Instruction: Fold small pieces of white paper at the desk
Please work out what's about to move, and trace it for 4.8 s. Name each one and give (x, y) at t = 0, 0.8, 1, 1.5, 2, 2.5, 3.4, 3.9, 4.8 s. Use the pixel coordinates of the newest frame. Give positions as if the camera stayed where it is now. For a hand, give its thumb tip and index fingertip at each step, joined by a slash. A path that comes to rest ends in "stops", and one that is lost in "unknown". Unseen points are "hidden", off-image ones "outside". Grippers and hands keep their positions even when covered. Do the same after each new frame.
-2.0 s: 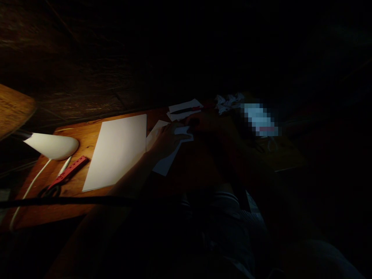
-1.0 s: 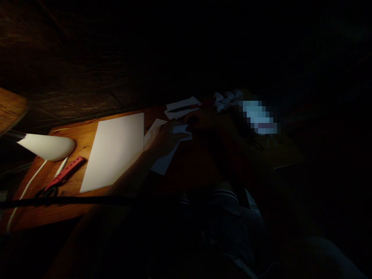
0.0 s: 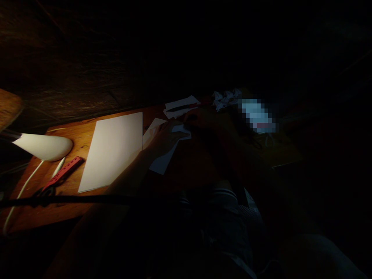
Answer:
small folded white paper: (178, 130) (178, 131) (178, 131) (178, 130) (178, 130) (177, 131) (174, 131) (171, 132) (170, 132)
left hand: (181, 137)/(187, 138) (180, 137)/(187, 137) (180, 137)/(187, 136) (179, 137)/(186, 137) (179, 137)/(186, 137) (178, 138)/(187, 137) (169, 135)/(182, 137) (168, 134)/(179, 131) (163, 143)/(170, 135)
right hand: (188, 123)/(183, 123) (187, 121)/(184, 120) (186, 121)/(184, 120) (188, 121)/(183, 120) (186, 125)/(182, 121) (188, 131)/(180, 122) (188, 135)/(179, 123) stops

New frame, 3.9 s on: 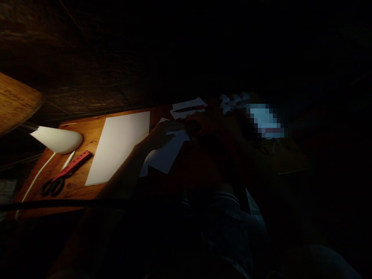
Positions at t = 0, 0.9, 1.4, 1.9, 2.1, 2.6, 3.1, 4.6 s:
left hand: (174, 134)/(185, 131) (168, 142)/(176, 135) (168, 142)/(175, 137) (169, 142)/(176, 137) (169, 142)/(176, 137) (169, 143)/(175, 137) (168, 143)/(175, 137) (163, 136)/(168, 133)

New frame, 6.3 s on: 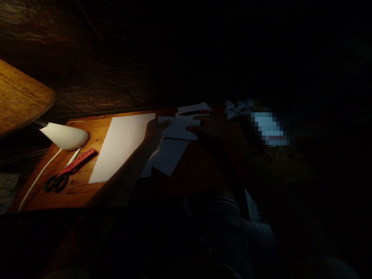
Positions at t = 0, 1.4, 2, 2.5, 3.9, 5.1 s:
small folded white paper: (179, 129) (181, 137) (177, 134) (175, 132) (176, 138) (176, 142)
left hand: (172, 121)/(169, 122) (178, 129)/(174, 130) (169, 121)/(163, 125) (164, 117)/(157, 124) (171, 128)/(170, 118) (178, 141)/(184, 130)
right hand: (186, 128)/(189, 128) (187, 131)/(192, 134) (190, 128)/(190, 130) (191, 125)/(192, 128) (188, 128)/(186, 127) (188, 141)/(187, 141)

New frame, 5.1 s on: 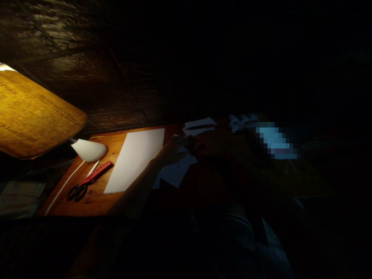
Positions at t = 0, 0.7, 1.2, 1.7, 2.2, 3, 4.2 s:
left hand: (185, 153)/(191, 144) (188, 156)/(191, 146) (188, 156)/(191, 146) (187, 156)/(192, 144) (187, 156)/(190, 153) (187, 154)/(189, 147) (186, 148)/(187, 138)

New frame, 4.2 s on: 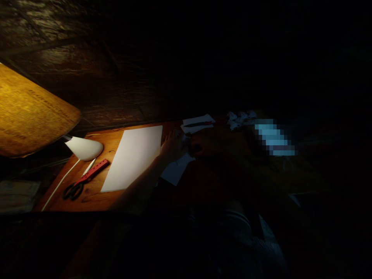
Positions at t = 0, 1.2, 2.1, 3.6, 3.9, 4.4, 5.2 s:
left hand: (185, 146)/(185, 136) (185, 147)/(187, 135) (186, 149)/(187, 135) (189, 152)/(187, 135) (186, 149)/(187, 137) (183, 147)/(186, 149) (183, 146)/(189, 141)
right hand: (193, 155)/(193, 153) (196, 147)/(189, 148) (199, 153)/(194, 157) (193, 156)/(193, 153) (195, 159)/(188, 151) (197, 162)/(188, 160) (197, 161)/(189, 160)

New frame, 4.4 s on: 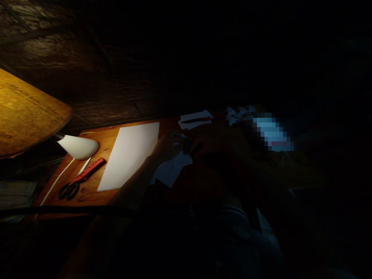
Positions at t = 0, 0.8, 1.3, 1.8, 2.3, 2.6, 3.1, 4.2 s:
small folded white paper: (181, 152) (181, 152) (180, 152) (181, 154) (185, 144) (188, 147) (186, 149) (183, 141)
left hand: (180, 144)/(183, 146) (180, 143)/(186, 138) (181, 144)/(184, 131) (179, 138)/(181, 136) (177, 131)/(174, 130) (183, 138)/(179, 137) (186, 140)/(185, 140) (176, 134)/(175, 135)
right hand: (194, 159)/(186, 157) (195, 158)/(187, 157) (194, 158)/(186, 156) (186, 151)/(185, 141) (188, 139)/(192, 142) (190, 138)/(191, 140) (187, 141)/(187, 141) (199, 128)/(199, 130)

